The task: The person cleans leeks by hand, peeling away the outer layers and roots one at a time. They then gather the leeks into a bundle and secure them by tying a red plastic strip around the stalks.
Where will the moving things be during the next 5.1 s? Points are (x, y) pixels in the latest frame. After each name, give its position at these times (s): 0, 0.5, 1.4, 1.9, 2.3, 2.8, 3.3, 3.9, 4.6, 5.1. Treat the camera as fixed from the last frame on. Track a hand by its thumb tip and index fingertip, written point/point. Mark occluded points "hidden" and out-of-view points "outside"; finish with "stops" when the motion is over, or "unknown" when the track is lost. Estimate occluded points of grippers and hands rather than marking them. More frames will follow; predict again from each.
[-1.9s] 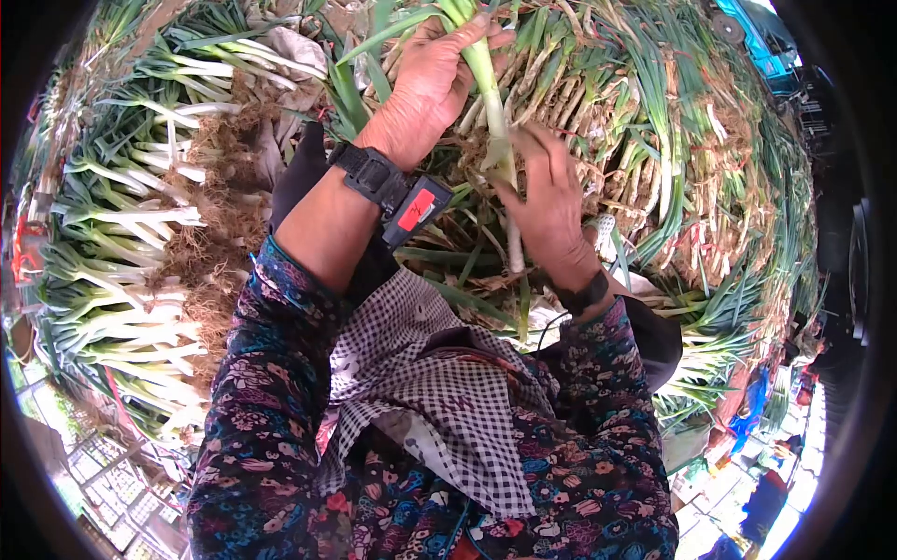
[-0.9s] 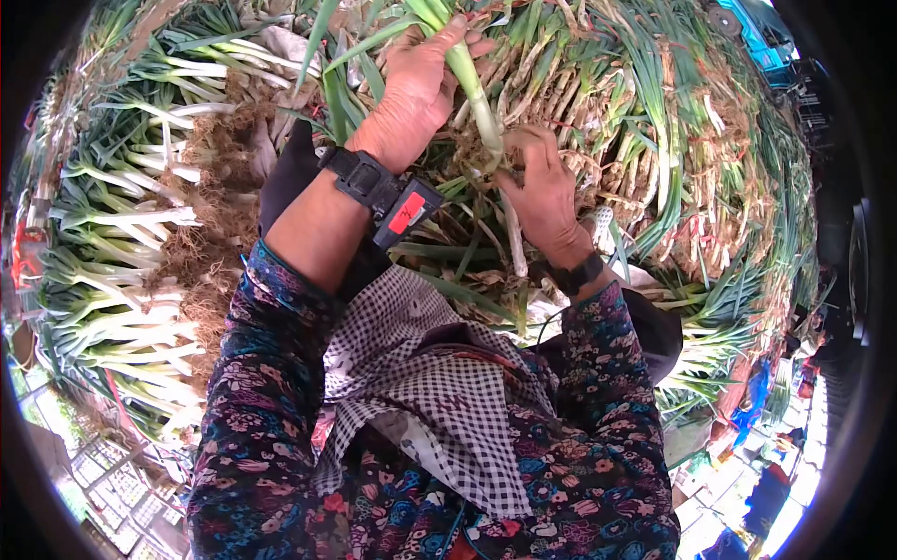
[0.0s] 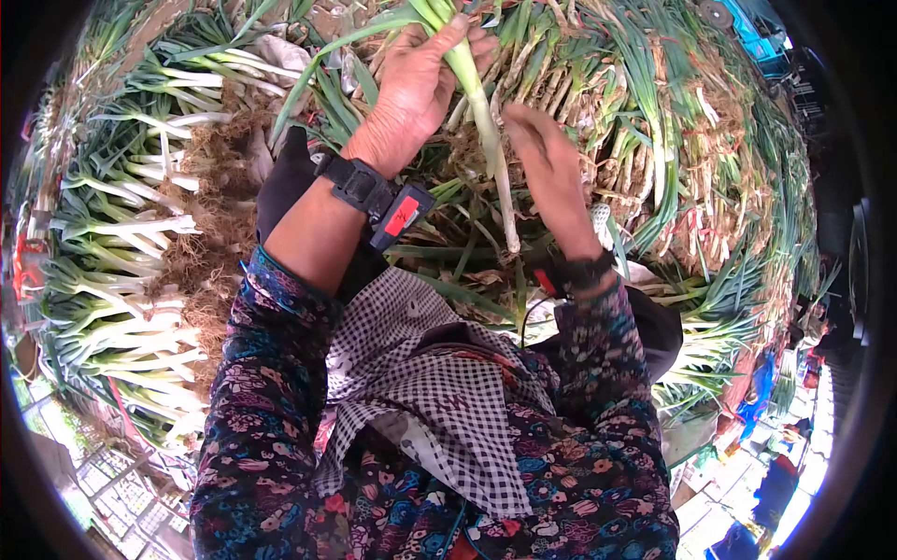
leek with long white stalk: (476, 101) (495, 103) (462, 119) (449, 90) (469, 83) (421, 87) (419, 87) (455, 101) (521, 51) (531, 62)
left hand: (459, 21)/(458, 18) (489, 19)/(503, 11) outside outside outside/(450, 1) outside outside (450, 6)/(481, 35) (524, 73)/(525, 70) (544, 100)/(553, 88)
right hand: (518, 132)/(516, 113) (529, 125)/(510, 112) (485, 166)/(477, 158) (527, 190)/(528, 158) (483, 125)/(499, 73) (441, 220)/(450, 209) (518, 242)/(518, 228) (453, 173)/(448, 187) (511, 190)/(521, 189) (489, 210)/(489, 205)

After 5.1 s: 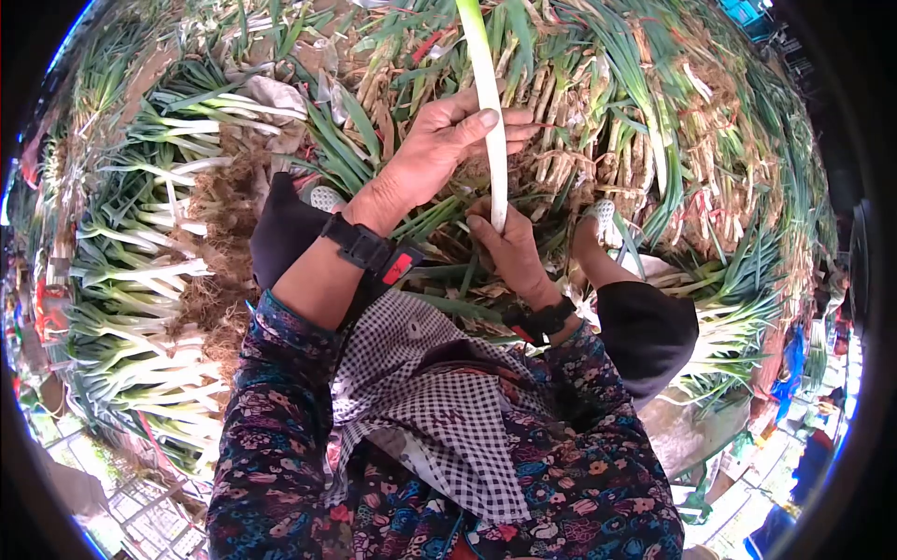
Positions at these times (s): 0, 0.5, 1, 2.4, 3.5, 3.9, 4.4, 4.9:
leek with long white stalk: (484, 73) (591, 137) (671, 232) (713, 282) (697, 276) (688, 261) (678, 251) (671, 236)
left hand: (495, 111)/(509, 95) (548, 167)/(565, 177) (618, 252)/(614, 249) (640, 321)/(646, 300) (640, 297)/(642, 292) (623, 280)/(632, 267) (621, 249)/(623, 266) (619, 291)/(603, 281)
right hand: (470, 228)/(471, 222) (618, 128)/(578, 115) (705, 221)/(687, 204) (753, 257)/(748, 252) (748, 251)/(743, 249) (736, 242)/(729, 239) (734, 240)/(729, 241) (727, 200)/(717, 199)

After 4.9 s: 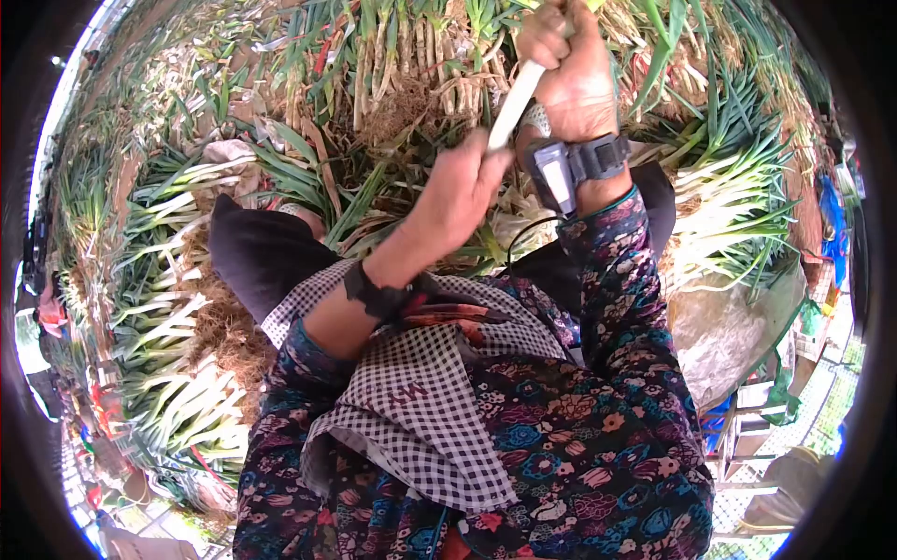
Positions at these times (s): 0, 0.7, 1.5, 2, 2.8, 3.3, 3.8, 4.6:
leek with long white stalk: (533, 70) (415, 96) (272, 108) (263, 107) (260, 118) (251, 118) (246, 123) (258, 119)
left hand: (506, 157)/(494, 159) (376, 30)/(372, 32) (188, 106)/(221, 87) (187, 92)/(221, 71) (177, 95)/(206, 69) (165, 106)/(209, 83) (169, 113)/(217, 64) (194, 83)/(261, 42)
right hand: (581, 0)/(561, 4) (385, 88)/(390, 84) (425, 147)/(417, 130) (307, 116)/(303, 103) (368, 116)/(365, 105) (304, 118)/(302, 111) (292, 131)/(289, 120) (280, 132)/(301, 121)

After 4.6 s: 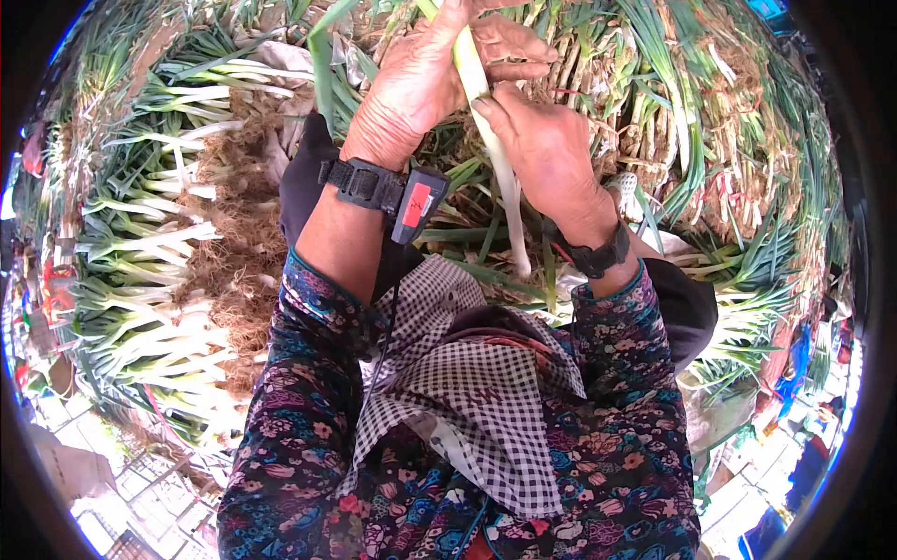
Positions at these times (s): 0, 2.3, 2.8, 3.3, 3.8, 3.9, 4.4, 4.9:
leek with long white stalk: (474, 80) (591, 110) (638, 131) (618, 142) (526, 79) (521, 79) (788, 306) (759, 270)
left hand: outside (544, 22)/(562, 11) outside/(611, 16) (579, 20)/(579, 23) outside outside (774, 361)/(783, 335) (545, 73)/(530, 72)
right hand: (484, 110)/(507, 112) (607, 284)/(618, 270) (664, 283)/(652, 278) (640, 294)/(657, 289) (620, 332)/(623, 314) (628, 326)/(633, 305) (727, 327)/(723, 319) (732, 272)/(732, 262)

